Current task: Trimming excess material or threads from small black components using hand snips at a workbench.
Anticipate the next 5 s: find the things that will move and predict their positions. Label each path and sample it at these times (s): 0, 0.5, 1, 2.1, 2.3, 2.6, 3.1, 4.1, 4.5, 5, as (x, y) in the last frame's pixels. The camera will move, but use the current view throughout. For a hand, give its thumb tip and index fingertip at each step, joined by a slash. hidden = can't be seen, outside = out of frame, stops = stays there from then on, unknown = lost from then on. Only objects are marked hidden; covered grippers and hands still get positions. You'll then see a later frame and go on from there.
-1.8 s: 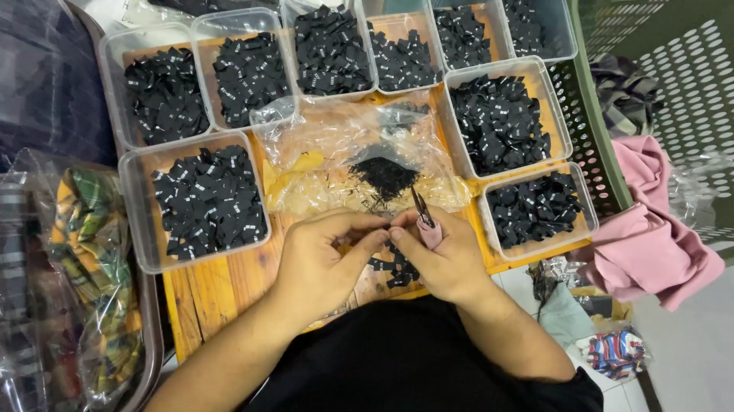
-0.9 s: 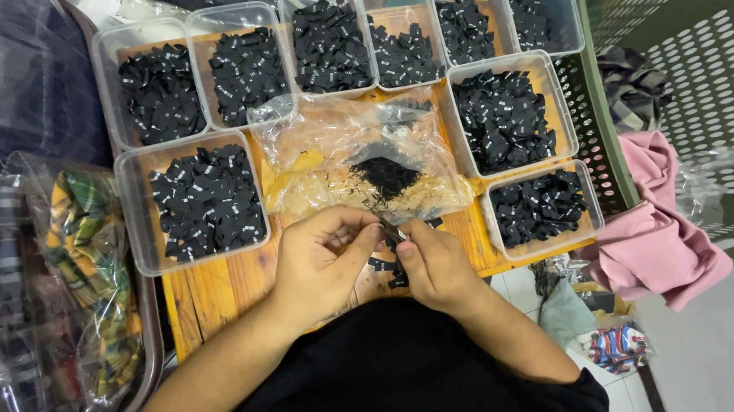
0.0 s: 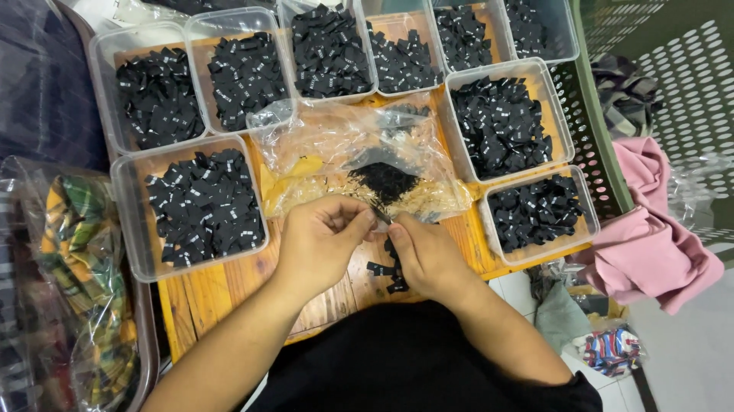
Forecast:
pink-handled thread snips: (387, 220) (393, 212) (421, 223) (441, 223) (437, 221) (434, 220) (408, 228) (390, 231) (383, 220) (382, 213)
small black fabric label: (376, 213) (380, 205) (375, 202) (385, 218) (389, 224) (390, 227) (376, 218) (375, 223) (373, 211) (372, 205)
left hand: (375, 215)/(380, 216) (370, 206)/(377, 204) (367, 212)/(376, 194) (378, 227)/(369, 198) (381, 231)/(373, 202) (385, 234)/(382, 209) (368, 224)/(372, 217) (371, 224)/(370, 214) (365, 214)/(367, 208) (365, 206)/(367, 202)
right hand: (394, 226)/(393, 241) (404, 212)/(403, 236) (396, 238)/(410, 228) (405, 229)/(404, 219) (405, 230)/(402, 219) (402, 227)/(400, 220) (421, 227)/(397, 241) (394, 234)/(385, 240) (391, 226)/(385, 237) (389, 218)/(389, 238)

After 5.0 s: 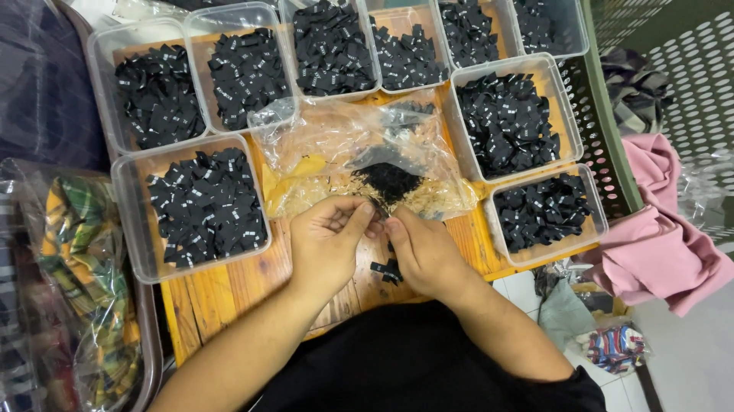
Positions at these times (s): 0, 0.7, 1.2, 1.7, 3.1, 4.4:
pink-handled thread snips: (385, 213) (398, 213) (425, 215) (409, 258) (452, 233) (425, 235)
small black fabric label: (375, 206) (377, 204) (358, 197) hidden hidden hidden
small black fabric label: hidden hidden hidden hidden (412, 244) (399, 225)
left hand: (368, 206)/(370, 202) (370, 207)/(374, 201) (339, 206)/(357, 188) (232, 218)/(233, 209) (415, 254)/(417, 231) (395, 231)/(399, 218)
right hand: (392, 219)/(392, 238) (412, 213)/(404, 242) (437, 220)/(425, 238) (394, 276)/(403, 252) (416, 243)/(415, 238) (433, 236)/(403, 235)

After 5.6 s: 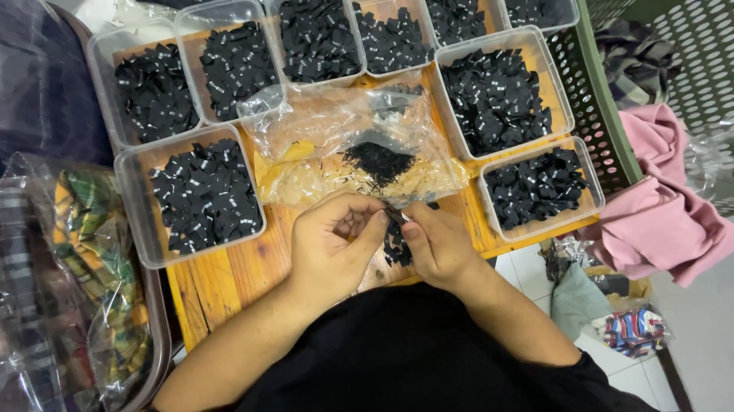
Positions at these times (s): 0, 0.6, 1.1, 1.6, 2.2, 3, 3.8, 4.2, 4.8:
pink-handled thread snips: (401, 216) (393, 210) (386, 199) (411, 192) (421, 198) (427, 196) (393, 207) (385, 212) (384, 209)
small black fabric label: (387, 209) (380, 200) (374, 190) (376, 196) (384, 220) (378, 208) (366, 198) stops
left hand: (385, 210)/(387, 207) (378, 204)/(378, 204) (372, 193)/(374, 193) (374, 200)/(377, 191) (374, 226)/(379, 232) (377, 216)/(373, 198) (362, 203)/(362, 193) (363, 205)/(359, 198) (365, 204)/(362, 201)
right hand: (408, 221)/(401, 229) (401, 214)/(401, 230) (395, 204)/(399, 220) (404, 199)/(402, 198) (397, 214)/(387, 203) (392, 207)/(389, 201) (398, 213)/(389, 223) (390, 218)/(384, 218) (392, 213)/(387, 224)

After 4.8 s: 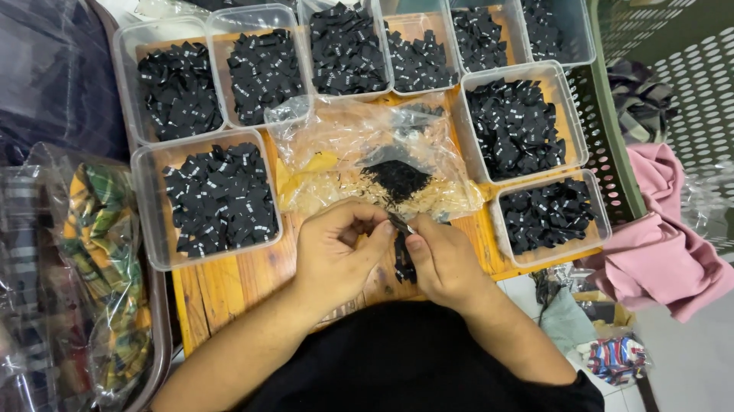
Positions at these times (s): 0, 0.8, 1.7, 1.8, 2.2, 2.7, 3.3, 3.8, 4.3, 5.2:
pink-handled thread snips: (405, 228) (406, 227) (407, 224) (405, 226) (404, 224) (419, 213) (425, 212) (445, 215) (453, 223) (528, 185)
small black fabric label: (392, 220) (393, 217) (393, 216) (393, 217) (391, 215) (387, 208) (387, 211) (322, 205) (332, 127) (493, 176)
left hand: (392, 224)/(389, 220) (391, 223)/(391, 219) (392, 219)/(392, 217) (393, 219)/(391, 217) (394, 217)/(393, 219) (379, 207)/(392, 202) (373, 210)/(388, 201) (323, 217)/(325, 202) (323, 139)/(314, 112) (452, 196)/(459, 177)
right hand: (414, 234)/(406, 243) (418, 228)/(410, 242) (419, 230)/(413, 243) (418, 230)/(413, 243) (416, 229)/(411, 244) (434, 216)/(423, 239) (438, 212)/(425, 238) (459, 217)/(443, 241) (458, 229)/(449, 240) (507, 182)/(500, 190)

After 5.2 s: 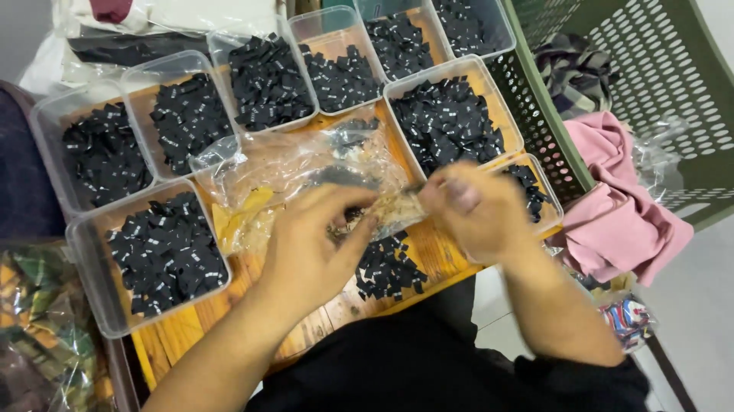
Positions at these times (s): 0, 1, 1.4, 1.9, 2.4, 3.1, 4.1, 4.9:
pink-handled thread snips: (452, 190) (487, 66) (442, 218) (438, 256) (428, 254) (443, 258) (389, 274) (376, 268)
loose pile of black labels: (389, 268) (389, 268) (392, 262) (389, 263) (369, 272) (347, 272) (360, 282) (324, 316)
left hand: (374, 218)/(378, 197) (364, 275)/(375, 269) (420, 305)/(423, 267) (426, 295)/(420, 245) (381, 294)/(391, 263) (404, 277)/(407, 241) (372, 289)/(354, 250) (289, 300)/(296, 284)
right hand: (431, 190)/(428, 199) (467, 72)/(471, 72) (431, 221)/(425, 221) (415, 255)/(417, 242) (400, 251)/(402, 244) (421, 253)/(407, 241) (387, 283)/(381, 254) (378, 277)/(370, 246)

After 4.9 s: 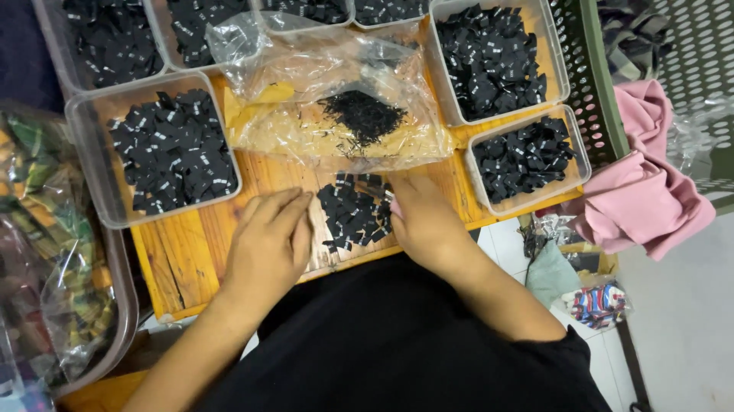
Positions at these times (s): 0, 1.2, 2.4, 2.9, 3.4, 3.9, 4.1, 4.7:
pink-handled thread snips: (392, 201) (416, 196) (390, 236) (403, 198) (411, 194) (392, 184) (389, 185) (384, 188)
small black fabric label: hidden hidden (359, 211) (364, 204) (372, 189) (367, 170) stops
left hand: (303, 214)/(312, 199) (315, 232)/(318, 229) (351, 214)/(351, 188) (348, 207)/(358, 196) (366, 190)/(365, 177) (362, 174)/(353, 162) (366, 176)/(362, 161) (359, 179)/(361, 167)
right hand: (393, 209)/(389, 179) (399, 195)/(385, 188) (371, 215)/(362, 209) (379, 210)/(373, 198) (375, 190)/(376, 182) (406, 186)/(383, 208) (405, 189)/(380, 201) (393, 191)/(383, 199)

